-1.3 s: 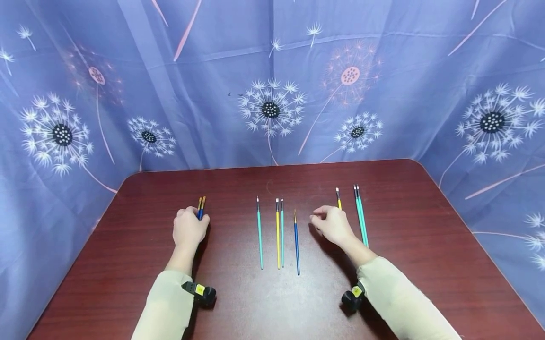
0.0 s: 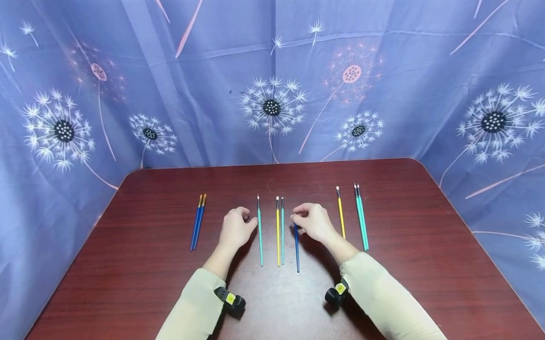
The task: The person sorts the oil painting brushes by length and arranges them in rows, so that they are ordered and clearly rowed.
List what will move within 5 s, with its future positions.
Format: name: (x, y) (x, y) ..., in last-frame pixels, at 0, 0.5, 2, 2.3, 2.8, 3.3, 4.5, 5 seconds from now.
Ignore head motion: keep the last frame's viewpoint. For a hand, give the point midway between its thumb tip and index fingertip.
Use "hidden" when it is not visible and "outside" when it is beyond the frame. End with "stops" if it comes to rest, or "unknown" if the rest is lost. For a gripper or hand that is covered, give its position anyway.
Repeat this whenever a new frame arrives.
teal paintbrush: (260, 230) (260, 230) (257, 229) (257, 229) (257, 228) (257, 229) (267, 229) (280, 229)
left hand: (255, 216) (262, 220) (261, 226) (260, 227) (261, 227) (261, 227) (271, 226) (285, 225)
right hand: (294, 215) (298, 218) (299, 224) (298, 224) (298, 225) (298, 225) (314, 224) (334, 222)

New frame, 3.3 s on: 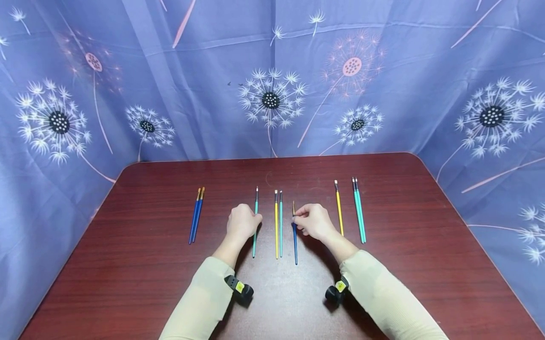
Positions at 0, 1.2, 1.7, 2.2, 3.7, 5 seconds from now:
teal paintbrush: (255, 222) (266, 222) (279, 222) (300, 223) (357, 217) (363, 213)
left hand: (260, 220) (270, 219) (283, 219) (303, 220) (358, 211) (371, 215)
right hand: (296, 218) (312, 217) (332, 215) (355, 213) (373, 210) (377, 209)

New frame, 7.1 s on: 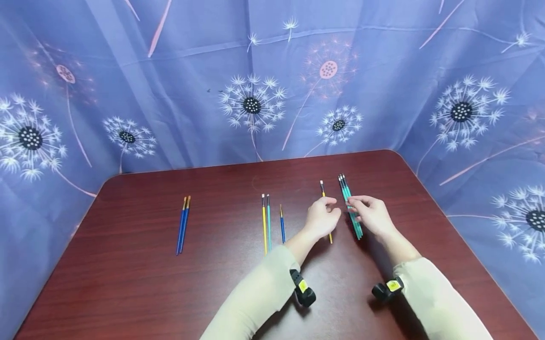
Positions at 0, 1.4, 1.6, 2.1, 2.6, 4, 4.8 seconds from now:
yellow paintbrush: (264, 227) (264, 227) (264, 227) (264, 228) (262, 230) (253, 235) (250, 233)
left hand: (340, 204) (269, 212) (268, 215) (266, 226) (264, 231) (257, 237) (253, 233)
right hand: (353, 200) (299, 211) (294, 214) (291, 218) (286, 221) (274, 225) (272, 222)

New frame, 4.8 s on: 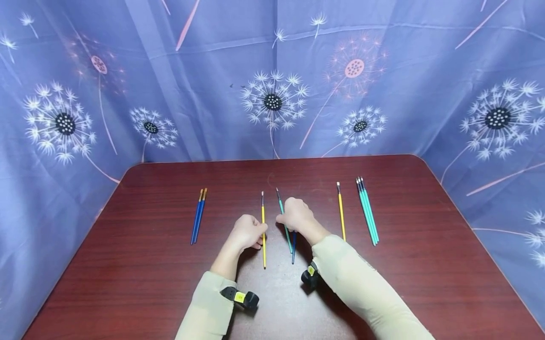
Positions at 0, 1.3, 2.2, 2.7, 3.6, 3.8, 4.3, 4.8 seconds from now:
yellow paintbrush: (263, 230) (260, 228) (259, 225) (260, 224) (277, 224) (282, 224) (295, 224) (306, 223)
teal paintbrush: (284, 221) (285, 220) (283, 219) (284, 219) (300, 221) (304, 221) (315, 223) (327, 223)
left hand: (266, 230) (263, 227) (262, 220) (263, 220) (280, 222) (285, 221) (298, 220) (310, 220)
right hand: (286, 220) (288, 220) (285, 217) (287, 218) (303, 220) (307, 220) (319, 221) (331, 221)

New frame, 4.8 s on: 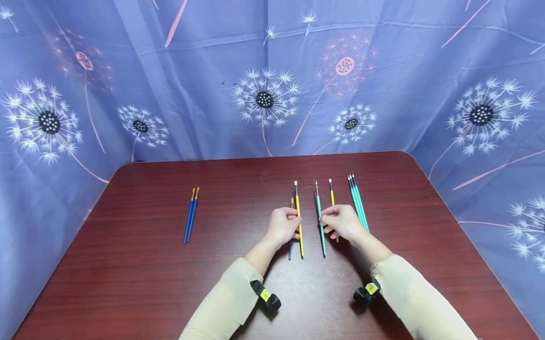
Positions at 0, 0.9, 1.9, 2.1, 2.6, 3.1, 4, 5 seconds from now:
yellow paintbrush: (299, 220) (312, 219) (324, 213) (328, 212) (321, 214) (314, 213) stops
teal paintbrush: (320, 219) (335, 217) (347, 220) (347, 220) (345, 217) (340, 214) (334, 213) (332, 199)
yellow paintbrush: (333, 201) (333, 201) (333, 201) (333, 210) (322, 212) (315, 213) stops
left hand: (303, 216) (316, 217) (330, 213) (335, 210) (329, 214) (320, 213) (314, 210) (296, 215)
right hand: (324, 217) (339, 216) (350, 219) (350, 219) (348, 215) (343, 211) (339, 208) (316, 218)

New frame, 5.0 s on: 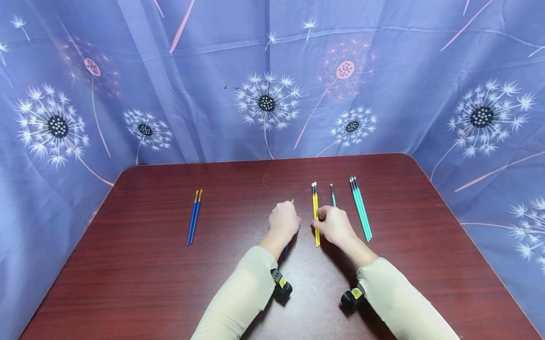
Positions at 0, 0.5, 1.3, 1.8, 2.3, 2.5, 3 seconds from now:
blue paintbrush: (290, 230) (281, 228) (255, 219) (233, 214) (207, 216) (201, 214) (199, 217)
left hand: (298, 217) (289, 218) (258, 212) (234, 205) (209, 205) (203, 205) (199, 206)

